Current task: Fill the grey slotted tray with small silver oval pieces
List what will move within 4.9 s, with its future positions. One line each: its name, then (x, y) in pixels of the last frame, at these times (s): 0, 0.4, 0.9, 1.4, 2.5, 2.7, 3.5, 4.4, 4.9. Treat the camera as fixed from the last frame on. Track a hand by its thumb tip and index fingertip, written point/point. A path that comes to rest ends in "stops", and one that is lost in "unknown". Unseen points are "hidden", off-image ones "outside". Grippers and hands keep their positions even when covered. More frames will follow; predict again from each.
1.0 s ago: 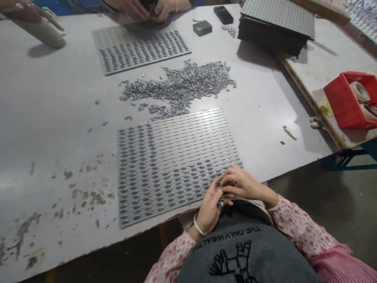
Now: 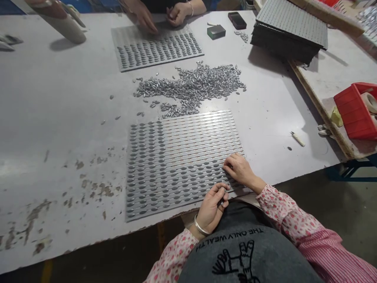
left hand: (225, 188)/(225, 187) (223, 184)/(226, 182) (223, 186)/(225, 185) (219, 181)/(223, 180) (219, 182)/(219, 181) (220, 182)/(222, 177) (221, 183)/(222, 185) (224, 186)/(225, 184) (226, 187)/(223, 185)
right hand: (224, 166)/(226, 168) (227, 179)/(228, 179) (222, 162)/(226, 165) (223, 175)/(223, 174) (223, 186)/(225, 183) (228, 165)/(229, 168) (225, 186)/(223, 182) (229, 160)/(230, 162) (228, 186)/(227, 185)

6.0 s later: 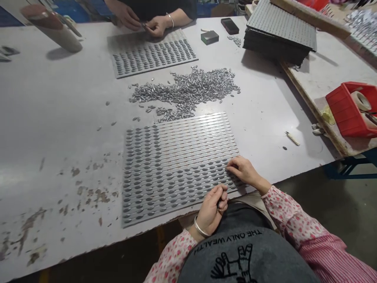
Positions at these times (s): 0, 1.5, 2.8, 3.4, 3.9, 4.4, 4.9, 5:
handful of small silver oval pieces: (220, 202) (221, 201) (228, 193) (227, 193) (227, 192) (226, 192) (222, 193) (223, 191)
right hand: (228, 168)/(229, 169) (232, 171)/(232, 172) (234, 160)/(233, 159) (230, 157)/(230, 158) (233, 160)/(232, 161) (231, 161)/(232, 162) (227, 186)/(225, 184) (228, 182)/(225, 181)

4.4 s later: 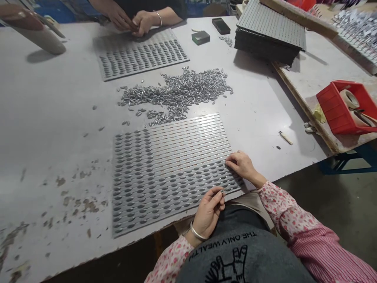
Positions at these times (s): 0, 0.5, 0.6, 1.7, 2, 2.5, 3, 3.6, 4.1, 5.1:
left hand: (222, 192)/(222, 189) (219, 190)/(219, 187) (218, 188)/(219, 186) (220, 189)/(220, 176) (222, 191)/(225, 183) (222, 191)/(223, 188) (220, 187)/(223, 179) (214, 179)/(214, 173) (222, 158)/(221, 157) (213, 143)/(215, 138)
right hand: (226, 162)/(227, 163) (223, 188)/(221, 185) (223, 184)/(221, 183) (221, 192)/(217, 191) (234, 169)/(231, 170) (234, 164)/(235, 164) (224, 189)/(223, 188) (232, 159)/(233, 160) (229, 158)/(231, 158) (231, 160)/(230, 159)

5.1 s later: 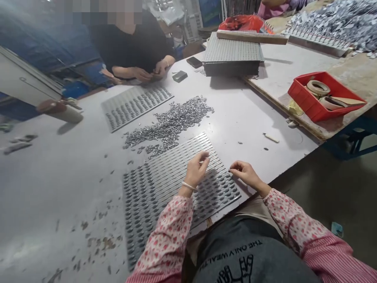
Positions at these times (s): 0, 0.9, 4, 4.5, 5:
left hand: (209, 159)/(210, 153) (196, 185)/(197, 180) unknown
right hand: (231, 170)/(230, 169) (229, 165)/(230, 169) (224, 258)/(219, 236) outside/(232, 270) outside/(221, 276)

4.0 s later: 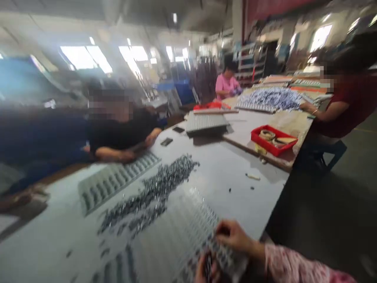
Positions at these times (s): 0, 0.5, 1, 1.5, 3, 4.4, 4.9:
handful of small silver oval pieces: hidden outside outside outside (239, 282) outside hidden
right hand: (232, 195)/(229, 194) (244, 216)/(240, 215) (240, 218)/(236, 221) (238, 222)/(240, 224) (237, 214)/(238, 215) (220, 268)/(223, 271) (239, 187)/(242, 190)

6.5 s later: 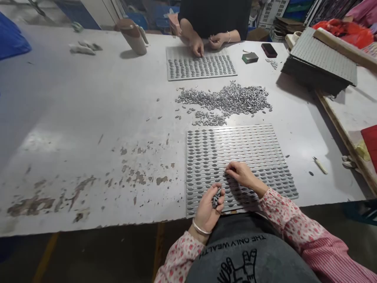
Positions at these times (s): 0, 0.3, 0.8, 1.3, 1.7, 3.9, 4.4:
left hand: (217, 186)/(219, 184) (221, 187)/(223, 187) (224, 182)/(225, 183) (224, 185)/(224, 184) (224, 182)/(222, 181) unknown
right hand: (227, 171)/(227, 172) (229, 170)/(229, 172) (229, 182)/(228, 182) (229, 167)/(231, 169) (227, 180)/(225, 178) unknown

